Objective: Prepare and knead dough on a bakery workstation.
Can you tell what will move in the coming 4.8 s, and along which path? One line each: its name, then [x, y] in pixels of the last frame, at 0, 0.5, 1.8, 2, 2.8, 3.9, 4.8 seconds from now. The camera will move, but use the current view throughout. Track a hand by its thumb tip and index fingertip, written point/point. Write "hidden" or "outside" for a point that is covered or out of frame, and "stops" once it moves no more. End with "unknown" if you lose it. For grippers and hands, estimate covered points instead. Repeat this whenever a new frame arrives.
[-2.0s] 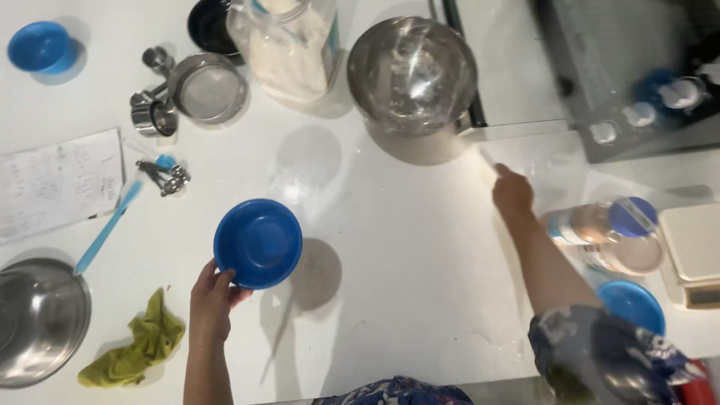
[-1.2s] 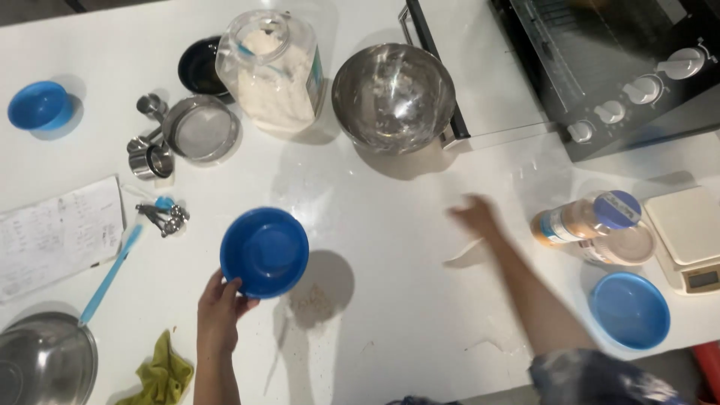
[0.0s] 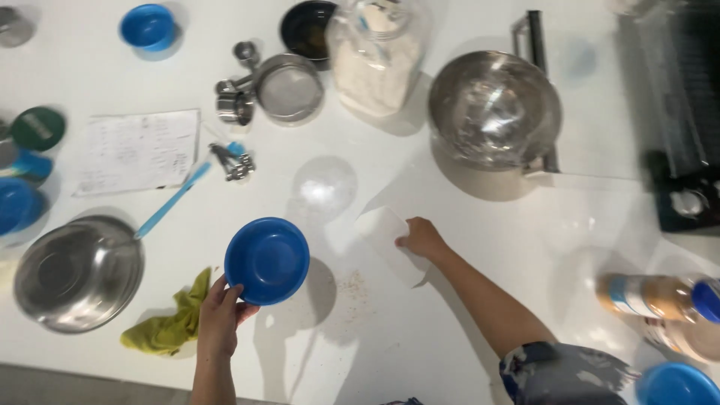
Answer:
dark blue plastic bowl: [267, 261] [225, 288] [229, 326] [225, 348] [229, 343] outside outside
white plastic dough scraper: [389, 240] [377, 182] [298, 175] [289, 145] [180, 246] [239, 369] [422, 272]
left hand: [237, 287]/[234, 271] [198, 318]/[197, 304] [195, 351]/[195, 335] [188, 366]/[191, 352] [198, 354]/[196, 333] outside outside
right hand: [404, 235]/[418, 215] [395, 195]/[389, 189] [323, 180]/[307, 170] [308, 143]/[294, 132] [208, 232]/[191, 235] [261, 345]/[245, 352] [469, 268]/[432, 269]

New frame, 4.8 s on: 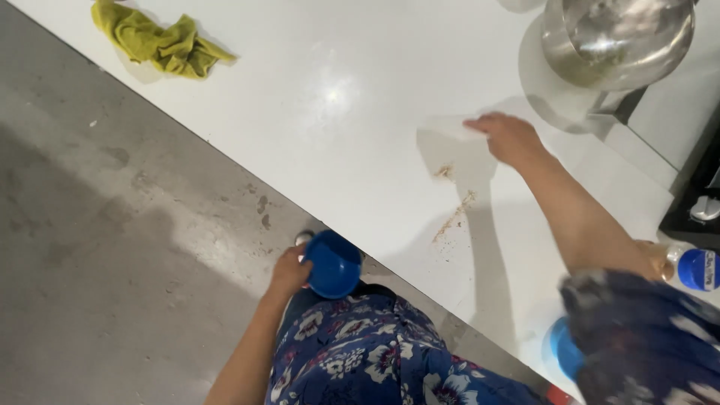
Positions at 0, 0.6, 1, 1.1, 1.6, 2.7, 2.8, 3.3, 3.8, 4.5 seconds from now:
dark blue plastic bowl: [332, 264] [401, 303] [398, 298] [392, 296] [382, 290] [379, 286] [378, 287] [375, 283] [359, 290] [470, 361]
white plastic dough scraper: [452, 129] [491, 201] [490, 203] [443, 221] [510, 242] [437, 253] [429, 248] [417, 201] [371, 272] [555, 268]
left hand: [307, 261]/[306, 244] [377, 290]/[381, 270] [375, 294]/[379, 270] [371, 293]/[373, 267] [361, 289]/[364, 262] [357, 289]/[359, 260] [356, 288]/[359, 258] [352, 285]/[355, 256] [341, 288]/[342, 267] [454, 355]/[457, 332]
right hand: [499, 143]/[463, 130] [519, 231]/[497, 205] [497, 233]/[498, 209] [462, 254]/[460, 224] [507, 267]/[516, 259] [441, 271]/[452, 252] [429, 267]/[439, 247] [431, 228]/[427, 207] [398, 300]/[387, 274] [568, 300]/[568, 275]

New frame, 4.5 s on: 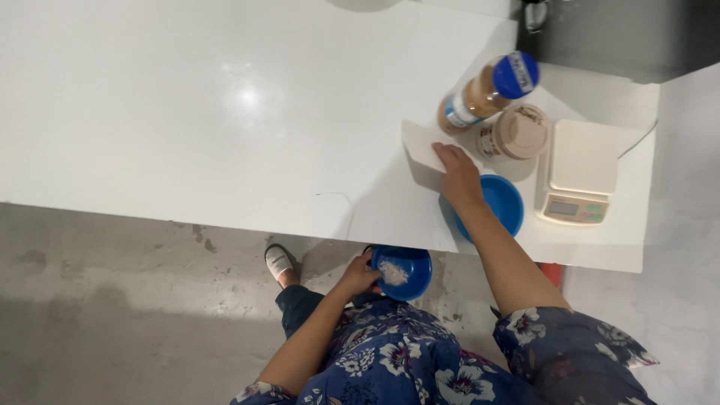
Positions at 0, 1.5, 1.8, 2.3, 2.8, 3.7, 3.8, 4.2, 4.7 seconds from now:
dark blue plastic bowl: [401, 271] [418, 271] [412, 269] [402, 263] [403, 267] [398, 263] [392, 261] [363, 266] [359, 246]
white plastic dough scraper: [424, 144] [467, 244] [456, 150] [443, 128] [436, 245] [425, 168] [401, 198] [421, 225] [470, 207]
light blue plastic bowl: [493, 208] [493, 208] [531, 148] [539, 110] stops
left hand: [381, 273]/[382, 251] [395, 274]/[391, 249] [389, 275]/[381, 249] [380, 272]/[372, 245] [382, 269]/[378, 245] [380, 270]/[375, 247] [376, 272]/[371, 247] [344, 280]/[338, 258] [324, 258]/[313, 230]
right hand: [450, 168]/[437, 144] [487, 264]/[476, 237] [480, 171]/[465, 151] [465, 150]/[453, 134] [479, 254]/[457, 239] [450, 180]/[439, 162] [434, 213]/[417, 194] [443, 234]/[442, 230] [482, 208]/[497, 195]

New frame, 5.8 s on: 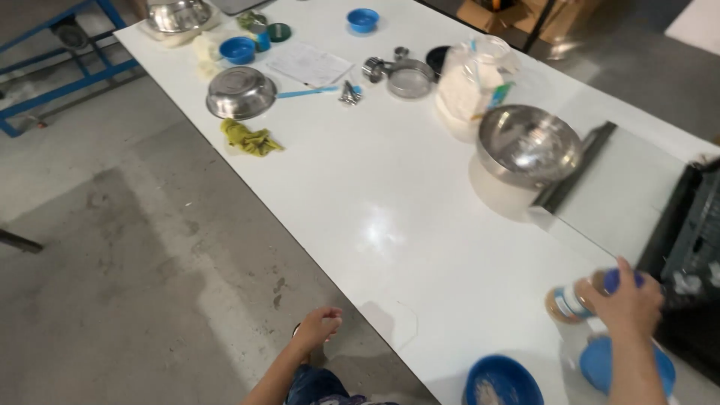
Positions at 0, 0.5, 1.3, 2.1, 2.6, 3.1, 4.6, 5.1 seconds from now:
green cleaning cloth: [250, 138] [250, 138] [291, 151] [321, 108] [366, 134] [288, 182] [419, 271] [481, 220]
left hand: [339, 320]/[340, 312] [264, 254]/[264, 248] [278, 124]/[280, 131] [245, 138]/[246, 128] [243, 137]/[248, 127] [239, 134]/[246, 126] [361, 173]/[369, 167] [363, 174]/[371, 166]
right hand: [581, 286]/[621, 260] [569, 266]/[608, 253] [346, 183]/[349, 178] [300, 111]/[314, 102] [360, 137]/[363, 125] [335, 171]/[339, 161] [408, 277]/[425, 261] [477, 212]/[500, 215]

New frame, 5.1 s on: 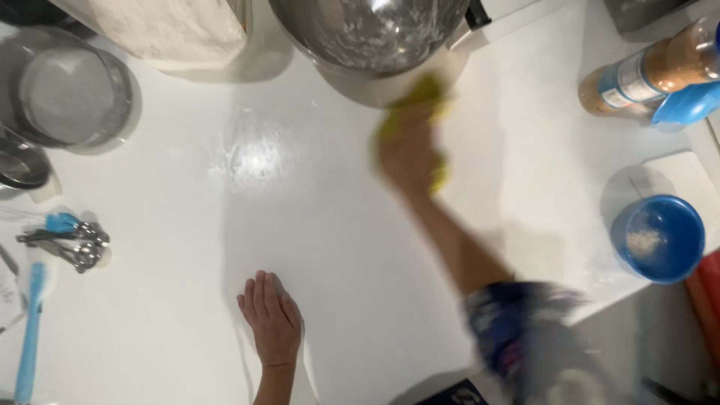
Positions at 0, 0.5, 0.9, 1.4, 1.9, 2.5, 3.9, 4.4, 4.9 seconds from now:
green cleaning cloth: [414, 133] [403, 126] [317, 128] [529, 190] [316, 395] [334, 223] outside [258, 309] [318, 357]
left hand: [284, 296]/[269, 275] [276, 302]/[264, 281] [280, 300]/[267, 277] [278, 303]/[267, 282] [263, 305]/[255, 283] outside outside [285, 336]/[265, 309] outside/[323, 379]
right hand: [400, 130]/[424, 104] [377, 129]/[383, 134] [295, 128]/[306, 98] [493, 200]/[511, 171] outside/[278, 391] [312, 268]/[317, 238] outside/[270, 395] [282, 328]/[264, 306] [354, 374]/[334, 365]

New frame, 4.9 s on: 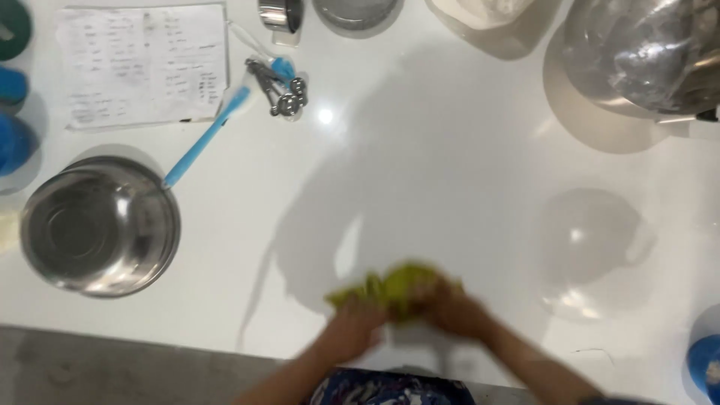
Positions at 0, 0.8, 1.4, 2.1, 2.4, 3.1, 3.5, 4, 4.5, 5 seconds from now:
green cleaning cloth: [394, 292] [501, 181] [348, 321] [633, 152] [583, 303] [535, 239] [340, 341] [244, 390] outside outside
left hand: [379, 340]/[388, 312] [502, 228]/[505, 200] [343, 371]/[354, 341] [637, 186]/[641, 161] [608, 360]/[607, 327] [544, 315]/[531, 284] [356, 397]/[350, 389] outside outside [100, 317]/[106, 312]
right hand: [422, 321]/[406, 306] [504, 221]/[510, 197] [380, 374]/[363, 354] [639, 188]/[645, 165] [620, 344]/[613, 319] [517, 227]/[530, 206] [328, 387]/[305, 379] outside/[252, 402] [298, 304]/[299, 300] [214, 227]/[218, 215]

